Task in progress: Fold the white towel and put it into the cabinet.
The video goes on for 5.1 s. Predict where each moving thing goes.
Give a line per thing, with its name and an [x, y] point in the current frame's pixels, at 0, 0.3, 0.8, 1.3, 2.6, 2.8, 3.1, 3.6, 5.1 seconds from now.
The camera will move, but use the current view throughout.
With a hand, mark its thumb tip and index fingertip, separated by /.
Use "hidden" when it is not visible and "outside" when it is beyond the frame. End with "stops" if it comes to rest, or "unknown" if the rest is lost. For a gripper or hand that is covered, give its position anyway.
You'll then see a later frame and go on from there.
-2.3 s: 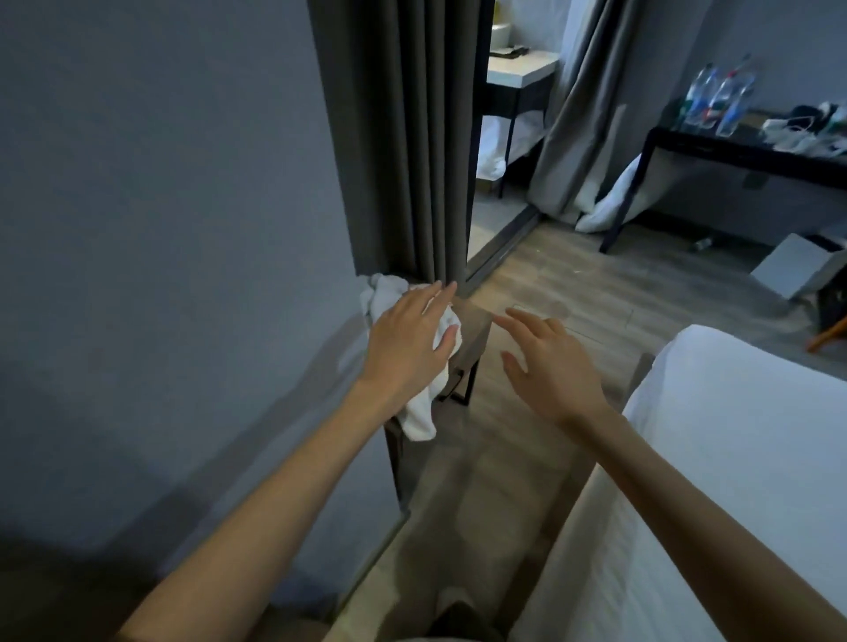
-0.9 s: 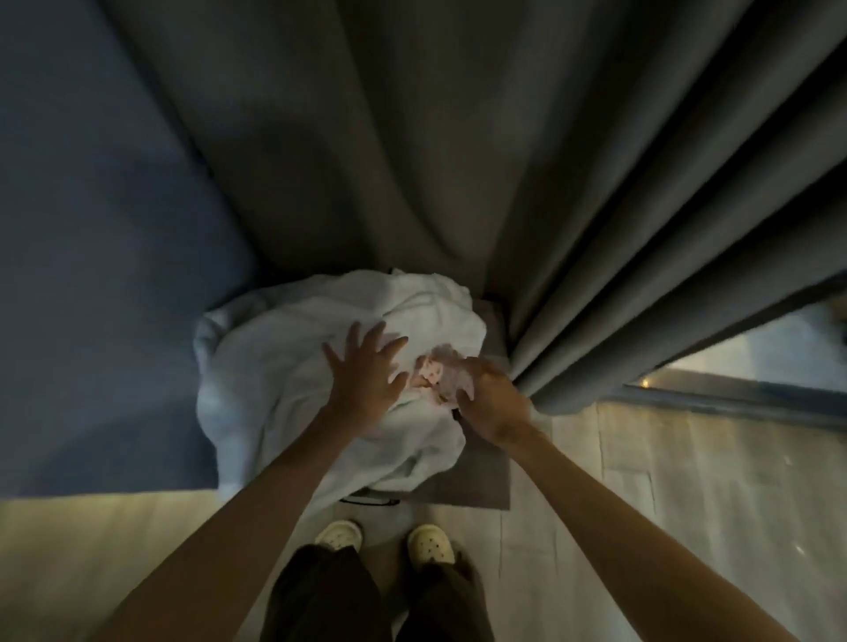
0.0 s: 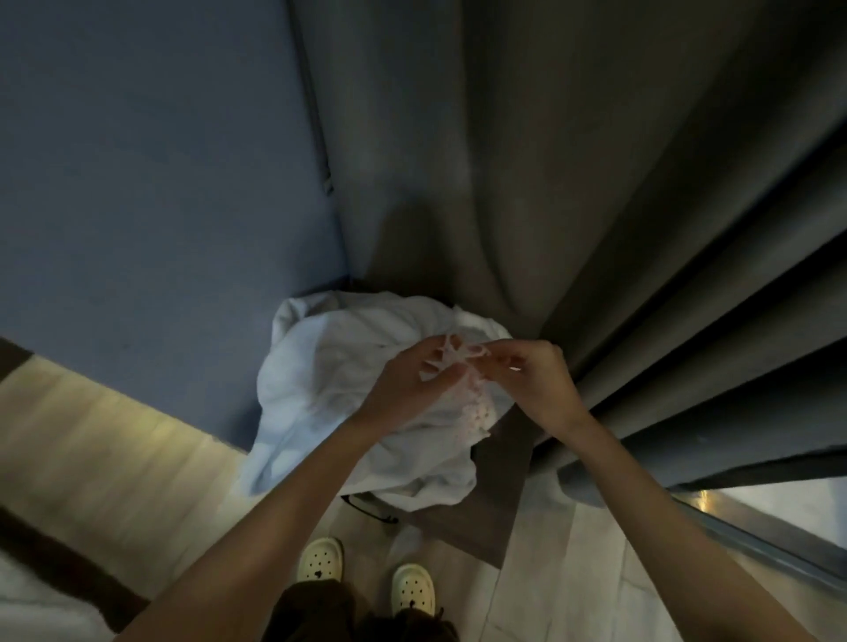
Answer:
small pink dotted cloth: [470, 387] [371, 413] outside outside outside outside outside outside outside
left hand: [462, 362]/[453, 340] [335, 362]/[332, 356] outside outside outside outside outside outside outside
right hand: [476, 361]/[469, 353] [384, 351]/[390, 347] outside outside outside outside outside outside outside

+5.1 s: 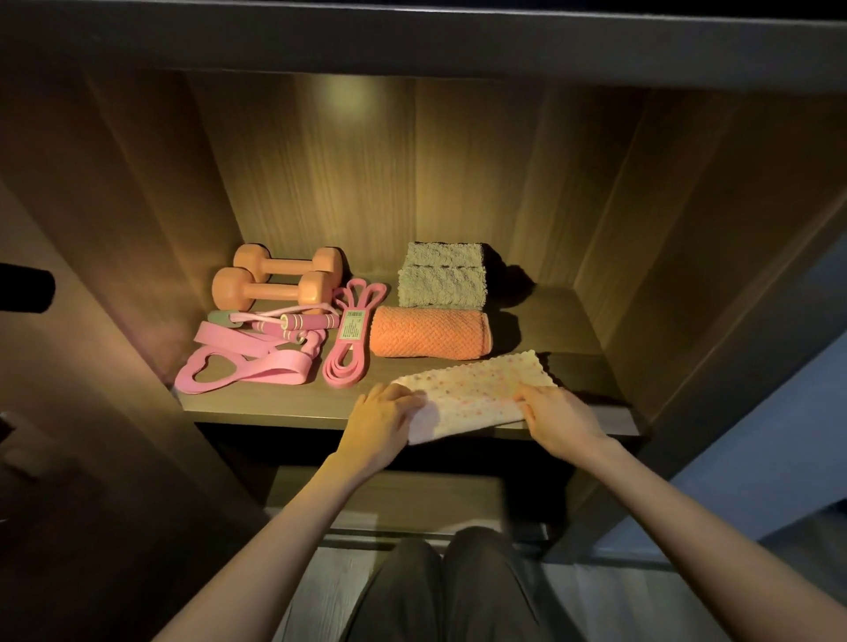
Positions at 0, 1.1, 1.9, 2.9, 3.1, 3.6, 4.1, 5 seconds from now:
small pink dotted cloth: [472, 394] [546, 384] [557, 388] [555, 394] [555, 396] [562, 396] [555, 402] [552, 400]
left hand: [412, 408]/[424, 396] [500, 439]/[510, 414] [527, 404]/[511, 405] [531, 399]/[518, 425] [527, 393]/[512, 418] [542, 405]/[551, 396] [532, 416]/[530, 403] [532, 384]/[517, 397]
right hand: [524, 401]/[514, 393] [569, 434]/[553, 416] [592, 418]/[605, 377] [593, 401]/[590, 404] [589, 399]/[592, 399] [593, 432]/[577, 408] [593, 423]/[578, 407] [589, 396]/[599, 384]

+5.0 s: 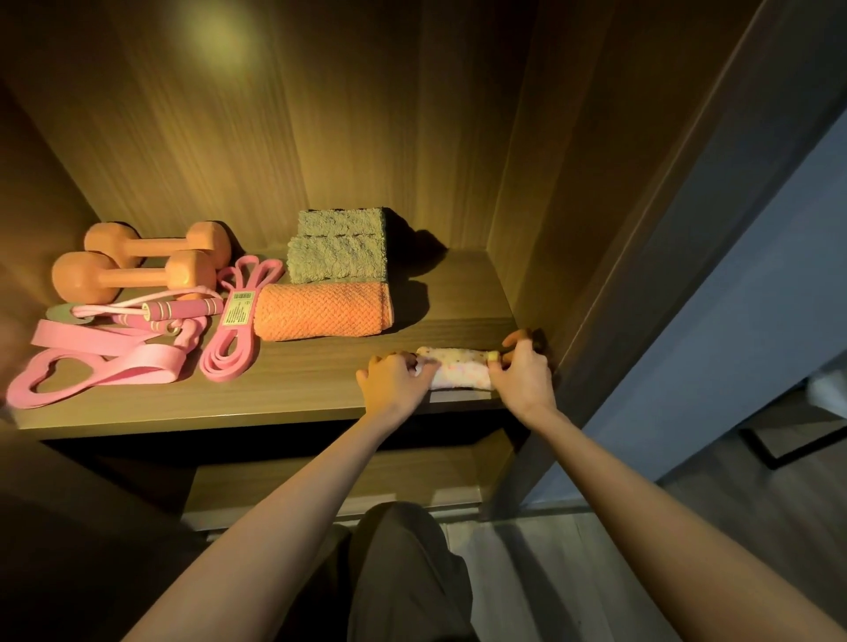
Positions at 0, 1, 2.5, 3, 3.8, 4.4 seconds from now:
small pink dotted cloth: [458, 369] [341, 355] [319, 354] [319, 354] hidden hidden
left hand: [434, 355]/[423, 371] [305, 387]/[319, 347] [430, 363]/[426, 293] [591, 295]/[586, 249] outside outside
right hand: [492, 361]/[503, 348] [380, 382]/[346, 346] [493, 386]/[480, 323] [676, 331]/[656, 273] outside outside

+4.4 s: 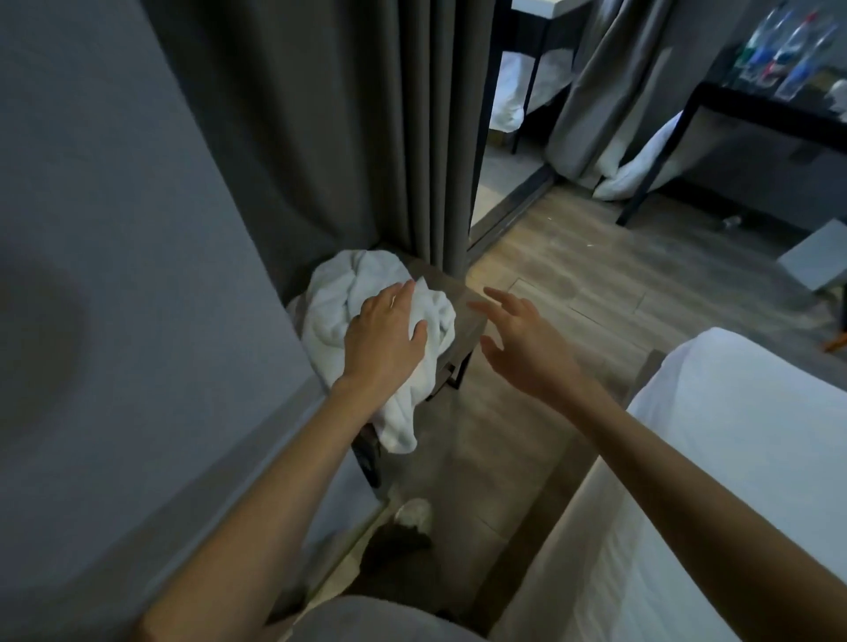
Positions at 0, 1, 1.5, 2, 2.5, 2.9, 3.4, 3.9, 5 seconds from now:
white towel: [371, 331] [371, 331] [369, 336] [376, 297] [341, 164] [364, 225] [433, 189] [429, 155] [467, 179]
left hand: [424, 312]/[408, 273] [370, 308]/[335, 304] [376, 361]/[346, 352] [353, 269]/[331, 289] [283, 68]/[301, 88] [341, 261]/[315, 286] [413, 0]/[400, 0] [416, 164]/[388, 169] [434, 44]/[443, 83]
right hand: [483, 335]/[472, 298] [403, 266]/[383, 265] [372, 312]/[362, 306] [362, 214]/[361, 212] outside [366, 10]/[361, 7] [447, 91]/[401, 103] outside [478, 67]/[470, 53]

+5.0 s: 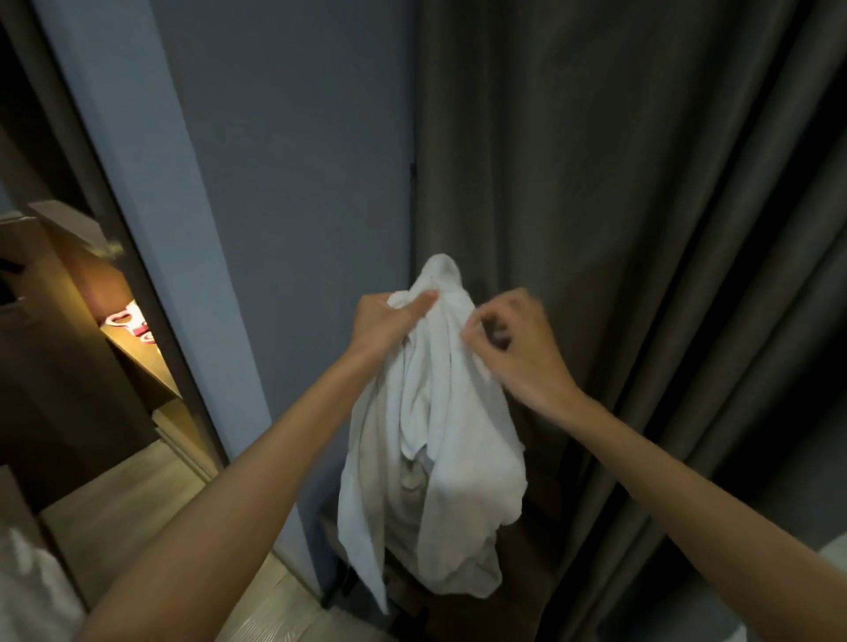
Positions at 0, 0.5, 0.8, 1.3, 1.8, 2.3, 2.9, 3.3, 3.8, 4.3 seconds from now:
white towel: [434, 417] [423, 413] [440, 422] [461, 436] [453, 433] [456, 450] [464, 425] [463, 429] [456, 441] [455, 465]
left hand: [436, 292]/[413, 314] [437, 290]/[430, 310] [438, 330]/[425, 295] [490, 331]/[482, 346] [489, 303]/[474, 326] [479, 332]/[482, 309] [394, 391]/[391, 382] [434, 389]/[428, 388] [389, 365]/[391, 365] [435, 338]/[446, 338]
right hand: [459, 335]/[468, 322] [456, 368]/[463, 371] [522, 300]/[518, 310] [500, 314]/[495, 311] [497, 355]/[501, 362] [468, 357]/[476, 339] [511, 274]/[515, 267] [499, 282]/[500, 272] [497, 319]/[491, 307] [450, 415]/[460, 395]

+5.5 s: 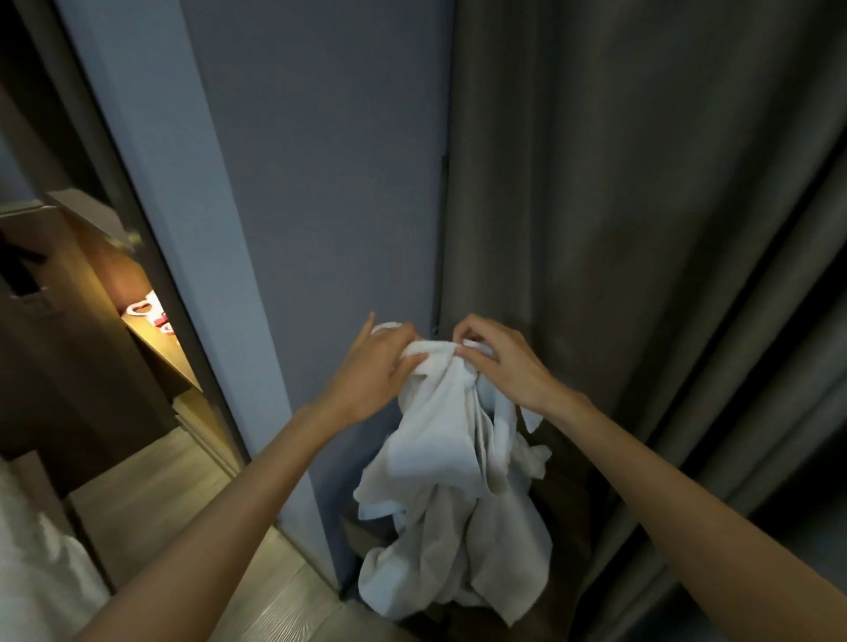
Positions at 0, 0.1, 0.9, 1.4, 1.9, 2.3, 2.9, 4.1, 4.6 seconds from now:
white towel: [450, 463] [448, 468] [439, 467] [449, 415] [437, 396] [440, 437] [454, 443] [448, 450] [446, 450]
left hand: [420, 347]/[416, 353] [411, 340]/[410, 346] [438, 346]/[432, 350] [402, 264]/[394, 272] [387, 282]/[377, 296] [438, 345]/[433, 346] [478, 370]/[492, 369] [454, 356]/[457, 357] [454, 356]/[455, 360]
right hand: [455, 349]/[455, 346] [472, 372]/[465, 346] [435, 407]/[437, 398] [499, 307]/[500, 318] [473, 277]/[474, 283] [450, 335]/[440, 333] [497, 355]/[507, 321] [500, 367]/[492, 354] [494, 360]/[498, 350]

